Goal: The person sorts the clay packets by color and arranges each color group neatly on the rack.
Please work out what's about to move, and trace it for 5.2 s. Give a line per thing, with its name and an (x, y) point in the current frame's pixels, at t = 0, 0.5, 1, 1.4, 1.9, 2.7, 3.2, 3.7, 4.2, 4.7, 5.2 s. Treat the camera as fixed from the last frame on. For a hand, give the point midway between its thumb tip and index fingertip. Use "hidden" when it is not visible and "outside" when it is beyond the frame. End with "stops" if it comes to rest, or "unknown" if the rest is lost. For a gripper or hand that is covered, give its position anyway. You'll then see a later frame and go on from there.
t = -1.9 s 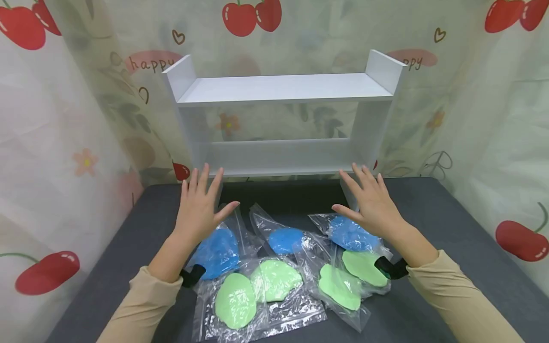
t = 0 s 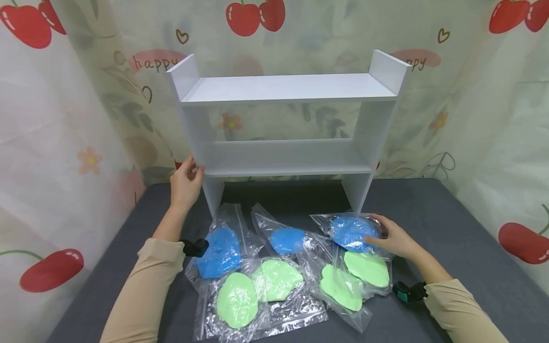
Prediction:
blue clay packet: (355, 233) (354, 234) (355, 234) (353, 234) (353, 234) (345, 229) (337, 222) (331, 216) (321, 201) (305, 179) (291, 152)
right hand: (363, 225) (362, 230) (362, 232) (362, 231) (362, 227) (355, 221) (350, 215) (346, 208) (338, 194) (327, 174) (315, 148)

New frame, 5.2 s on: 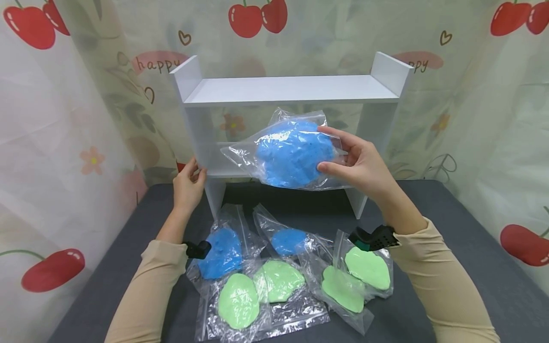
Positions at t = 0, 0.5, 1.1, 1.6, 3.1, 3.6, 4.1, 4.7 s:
blue clay packet: (294, 153) (285, 113) (267, 91) (248, 90) (217, 90) stops
right hand: (317, 149) (309, 112) (286, 89) (269, 88) (230, 95) (239, 95) (256, 103) (279, 150)

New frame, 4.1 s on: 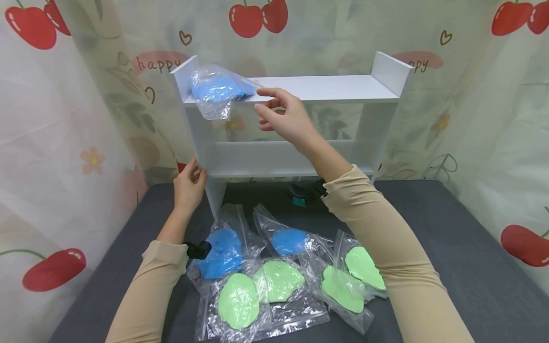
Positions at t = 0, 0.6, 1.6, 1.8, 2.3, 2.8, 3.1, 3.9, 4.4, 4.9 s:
blue clay packet: (291, 242) (291, 242) (291, 242) (291, 242) (291, 242) (290, 242) (289, 243) (287, 241) (285, 239) (282, 232)
right hand: (256, 103) (279, 150) (297, 213) (296, 215) (294, 222) (295, 229) (294, 232) (292, 226) (288, 220) (286, 213)

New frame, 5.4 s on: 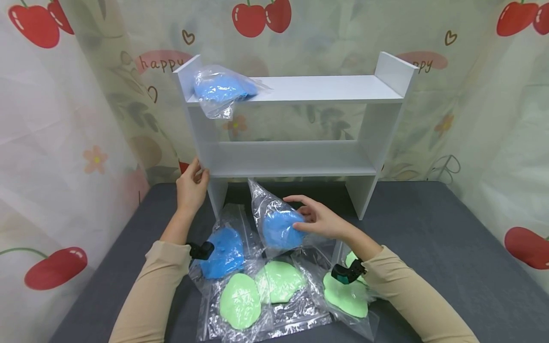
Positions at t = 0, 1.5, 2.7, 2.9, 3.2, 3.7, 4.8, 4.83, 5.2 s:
blue clay packet: (284, 230) (293, 220) (310, 175) (312, 168) (312, 157) (315, 142) (305, 87) (304, 87) (292, 84)
right hand: (288, 212) (303, 210) (323, 168) (325, 162) (326, 150) (332, 134) (317, 82) (316, 82) (301, 84)

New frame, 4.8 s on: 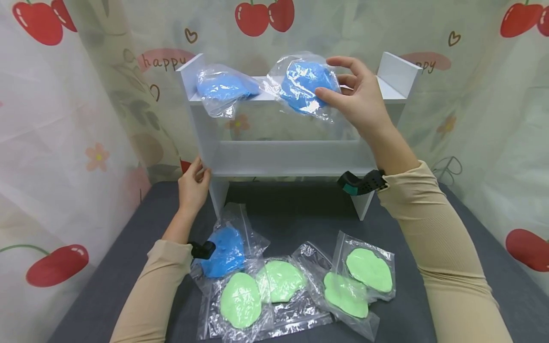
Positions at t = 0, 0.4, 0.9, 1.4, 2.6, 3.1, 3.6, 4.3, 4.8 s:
blue clay packet: (307, 87) (295, 84) (289, 84) stops
right hand: (319, 82) (304, 84) (298, 82) (294, 83) (308, 86) (317, 106) (311, 147) (282, 199) (268, 219)

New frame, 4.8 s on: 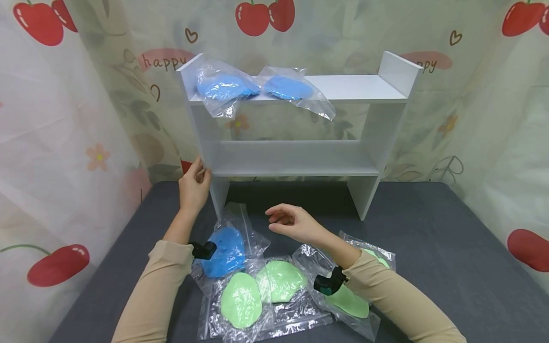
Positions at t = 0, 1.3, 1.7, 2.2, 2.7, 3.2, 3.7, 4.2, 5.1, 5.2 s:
blue clay packet: (225, 252) (225, 252) (225, 252) (224, 251) (225, 252) (229, 251) (234, 249) (237, 248) (253, 235) (255, 234)
right hand: (269, 219) (253, 231) (249, 236) (246, 240) (246, 242) (251, 239) (256, 235) (257, 232) (264, 220) (265, 221)

